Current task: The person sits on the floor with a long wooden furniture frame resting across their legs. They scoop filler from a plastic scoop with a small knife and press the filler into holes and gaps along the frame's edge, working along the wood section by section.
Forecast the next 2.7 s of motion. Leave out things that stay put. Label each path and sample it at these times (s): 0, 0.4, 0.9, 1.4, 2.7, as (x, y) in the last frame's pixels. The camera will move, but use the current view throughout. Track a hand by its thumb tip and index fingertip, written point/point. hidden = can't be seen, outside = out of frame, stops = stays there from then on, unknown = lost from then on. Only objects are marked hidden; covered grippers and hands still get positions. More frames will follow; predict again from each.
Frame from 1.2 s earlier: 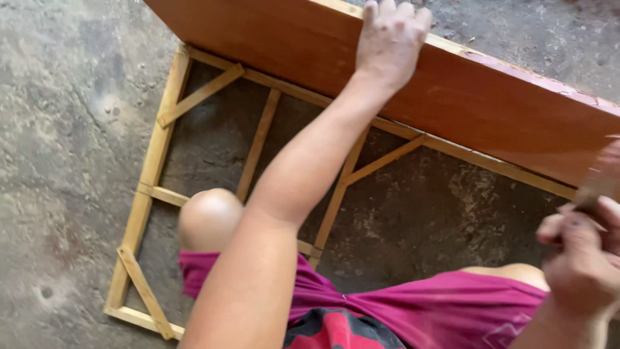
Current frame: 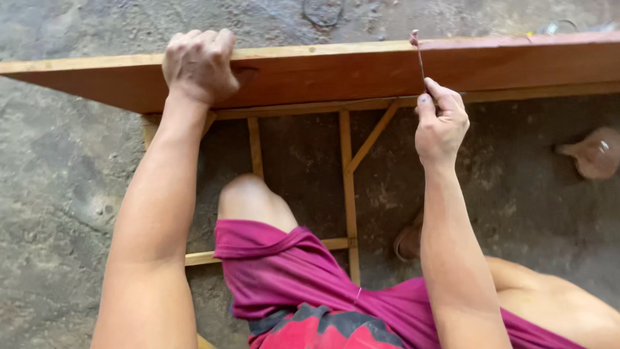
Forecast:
small putty knife: (422, 70) (405, 81) (424, 72) (429, 71) (395, 61)
left hand: (223, 54)/(226, 51) (240, 61)/(221, 57) (240, 58)/(218, 58) (227, 53)/(219, 58) (232, 46)/(224, 45)
right hand: (426, 96)/(429, 79) (409, 111)/(417, 92) (428, 102)/(431, 85) (439, 94)/(442, 78) (403, 83)/(406, 65)

